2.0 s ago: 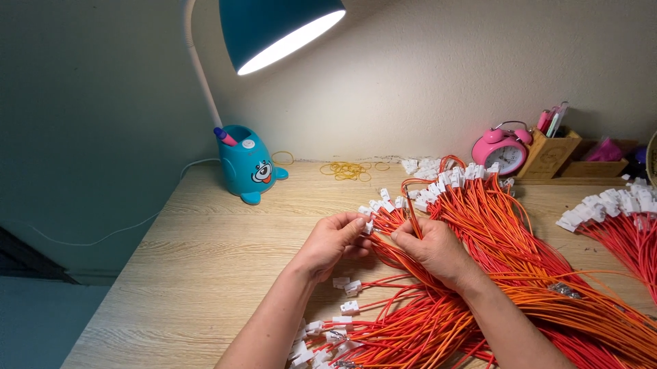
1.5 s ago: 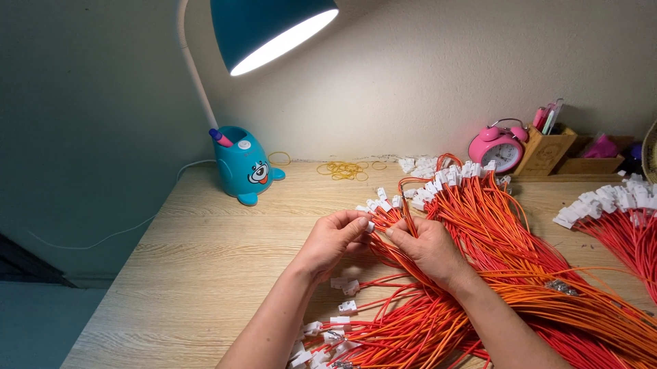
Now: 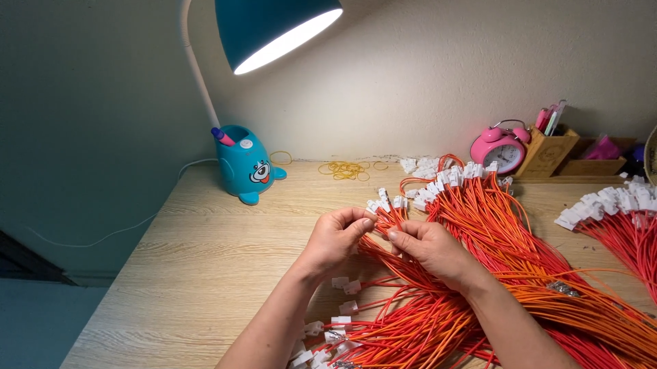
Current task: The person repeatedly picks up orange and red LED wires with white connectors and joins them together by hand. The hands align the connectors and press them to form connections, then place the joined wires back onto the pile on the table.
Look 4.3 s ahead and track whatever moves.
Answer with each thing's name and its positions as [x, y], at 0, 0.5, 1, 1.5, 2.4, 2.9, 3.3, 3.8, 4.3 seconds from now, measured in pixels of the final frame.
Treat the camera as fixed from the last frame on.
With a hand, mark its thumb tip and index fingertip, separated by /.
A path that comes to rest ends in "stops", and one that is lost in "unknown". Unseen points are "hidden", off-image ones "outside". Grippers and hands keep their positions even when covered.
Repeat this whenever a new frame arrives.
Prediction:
red wire with white connector: [353, 287] [355, 288] [364, 280] [363, 243] [363, 242] [364, 241] [367, 239] stops
left hand: [373, 219]/[379, 216] [358, 294]/[356, 273] [363, 282]/[352, 268] [358, 243]/[365, 236] [359, 240]/[367, 234] [359, 239]/[368, 233] [362, 237]/[370, 231] stops
right hand: [387, 236]/[388, 249] [389, 236]/[392, 243] [389, 235]/[398, 247] [388, 251]/[392, 253] [391, 254]/[393, 255] [389, 248]/[388, 248] [387, 247]/[387, 248] [389, 245]/[389, 245] [388, 238]/[387, 236]

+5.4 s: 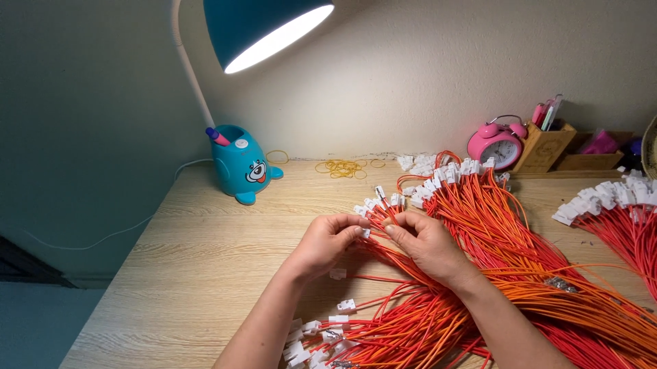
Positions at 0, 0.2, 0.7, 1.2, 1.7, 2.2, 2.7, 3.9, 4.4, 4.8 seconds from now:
red wire with white connector: [366, 234] [364, 235] [351, 249] [351, 249] [351, 249] [351, 249] [351, 249] hidden hidden hidden
red wire with white connector: [339, 274] [339, 274] [339, 274] [339, 274] [339, 274] [342, 273] [345, 269] [363, 227] stops
orange wire with metal terminal: [389, 211] [398, 206] [378, 219] [376, 227] [374, 230] [377, 230] [362, 261] [380, 229] stops
left hand: [361, 229]/[367, 222] [359, 232]/[368, 226] [370, 212]/[371, 206] [366, 217]/[373, 213] [369, 221]/[367, 223] [344, 282]/[339, 258] [344, 277]/[341, 268] [358, 225]/[364, 220] [358, 223]/[366, 219] [364, 223]/[370, 218]
right hand: [386, 225]/[382, 226] [390, 220]/[387, 212] [380, 230]/[380, 221] [382, 229]/[382, 238] [381, 232]/[380, 231] [383, 231]/[382, 233] [368, 262]/[367, 264] [386, 231]/[383, 228] stops

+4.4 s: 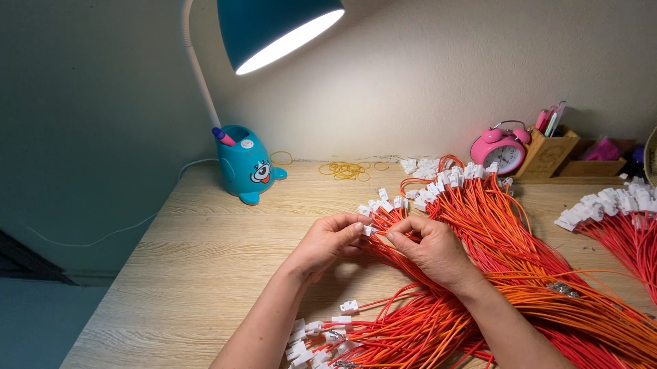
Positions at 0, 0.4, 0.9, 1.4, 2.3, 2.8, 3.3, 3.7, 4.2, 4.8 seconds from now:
red wire with white connector: [369, 231] [369, 232] [368, 232] [371, 234] [354, 233] hidden hidden hidden hidden hidden
red wire with white connector: [349, 306] [349, 306] [349, 306] [349, 306] [349, 306] hidden hidden hidden [370, 285] [370, 280]
small bundle of joined red and orange wires: [387, 218] [387, 218] [387, 218] [387, 218] [386, 232] [394, 223] [435, 189] [431, 199] [414, 214] [407, 223]
left hand: [362, 225]/[369, 221] [367, 226]/[373, 221] [366, 227]/[374, 221] [369, 228]/[376, 222] [352, 222]/[351, 218] [411, 297]/[396, 274] [401, 293]/[401, 297] [411, 290]/[403, 288] [370, 280]/[372, 278] [367, 279]/[370, 274]
right hand: [390, 234]/[386, 230] [389, 233]/[388, 233] [385, 238]/[383, 238] [387, 237]/[386, 238] [381, 259]/[401, 217] [404, 246]/[404, 206] [427, 198]/[456, 197] [444, 214]/[452, 204] [417, 234]/[434, 218] [389, 266]/[384, 250]

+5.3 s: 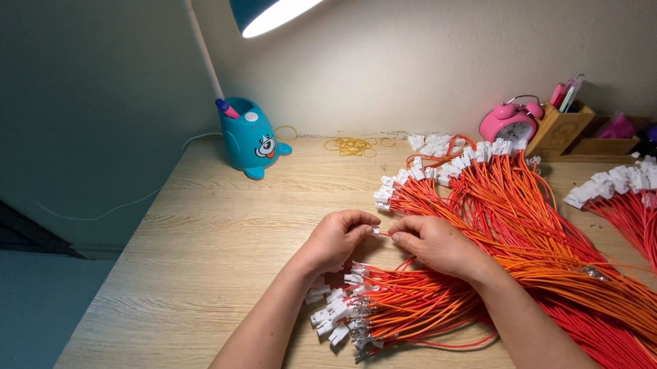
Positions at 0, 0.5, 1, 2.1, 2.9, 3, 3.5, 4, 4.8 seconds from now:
red wire with white connector: [376, 232] [374, 234] [376, 233] [380, 225] [380, 212] [380, 212] [383, 212] stops
orange wire with metal terminal: hidden hidden [377, 273] [403, 225] [403, 214] stops
left hand: [369, 231]/[378, 225] [368, 234]/[376, 228] [371, 233]/[376, 224] [371, 226]/[378, 215] [374, 212]/[380, 203] [373, 213]/[380, 204] [375, 213]/[380, 203] [376, 209]/[377, 196] [381, 210]/[381, 196]
right hand: [396, 240]/[388, 241] [389, 293]/[396, 279] [375, 276]/[380, 275] [411, 229]/[406, 238] [413, 219]/[408, 225] [415, 216]/[410, 222] [409, 216]/[407, 224] [407, 213]/[405, 218] [405, 214]/[405, 219]

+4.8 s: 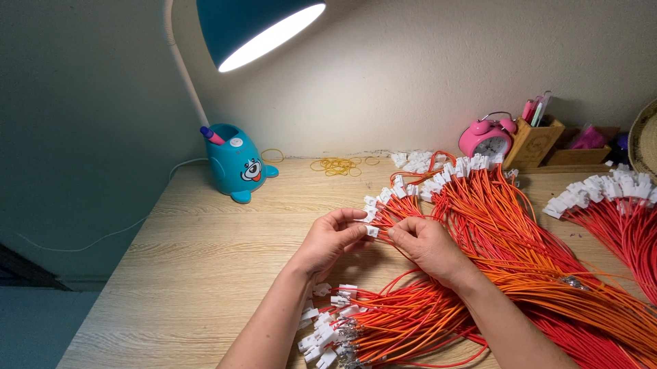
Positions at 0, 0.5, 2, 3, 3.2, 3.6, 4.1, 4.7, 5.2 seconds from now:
bunch of orange wires with metal terminals: [415, 320] [415, 320] [398, 326] [432, 269] [427, 276] [426, 270] [410, 248] [437, 237] [423, 233]
left hand: [366, 229]/[365, 215] [367, 232]/[366, 216] [357, 234]/[361, 230] [358, 220]/[363, 217] [369, 228]/[376, 226] [369, 252]/[390, 272] [413, 317]/[413, 305] outside/[457, 361] [439, 366]/[401, 311]
right hand: [390, 232]/[390, 237] [389, 233]/[385, 237] [398, 367]/[371, 298] [414, 295]/[420, 295] [415, 308]/[407, 299] [420, 311]/[421, 291] [401, 270]/[396, 272] [418, 205]/[409, 205] [404, 224]/[391, 222]

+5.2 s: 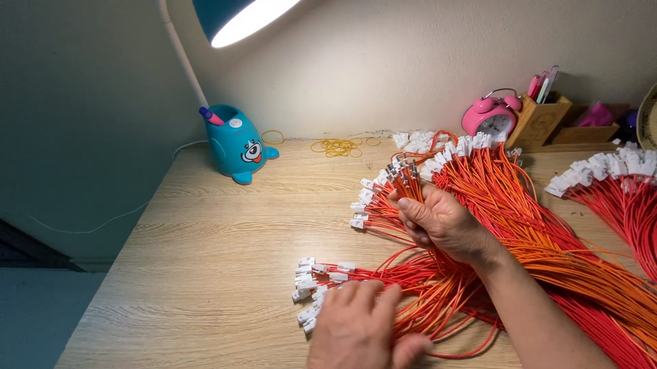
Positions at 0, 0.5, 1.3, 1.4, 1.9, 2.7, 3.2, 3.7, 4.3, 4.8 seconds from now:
bunch of orange wires with metal terminals: [422, 212] [418, 210] [399, 219] [399, 218] [399, 211] [401, 214] [400, 215] [398, 218] [406, 206] [405, 207]
red wire with white connector: hidden hidden [347, 266] [347, 266] [347, 266] [347, 266] [347, 266] [350, 269] [364, 217] [362, 215]
left hand: [432, 339]/[397, 287] [363, 286]/[359, 292] [431, 350]/[422, 343] [432, 352]/[423, 341] [372, 209]/[371, 217] [331, 276]/[332, 260] [329, 276]/[334, 270] [350, 271]/[347, 259] [364, 211]/[368, 213] [355, 214]/[362, 208]
right hand: [402, 203]/[389, 201] [397, 204]/[393, 191] [381, 217]/[389, 233] [380, 216]/[390, 231] [379, 217]/[389, 218] [383, 220]/[395, 229] [381, 221]/[393, 231] [377, 224]/[388, 233] [387, 211]/[399, 226] [382, 212]/[399, 229]

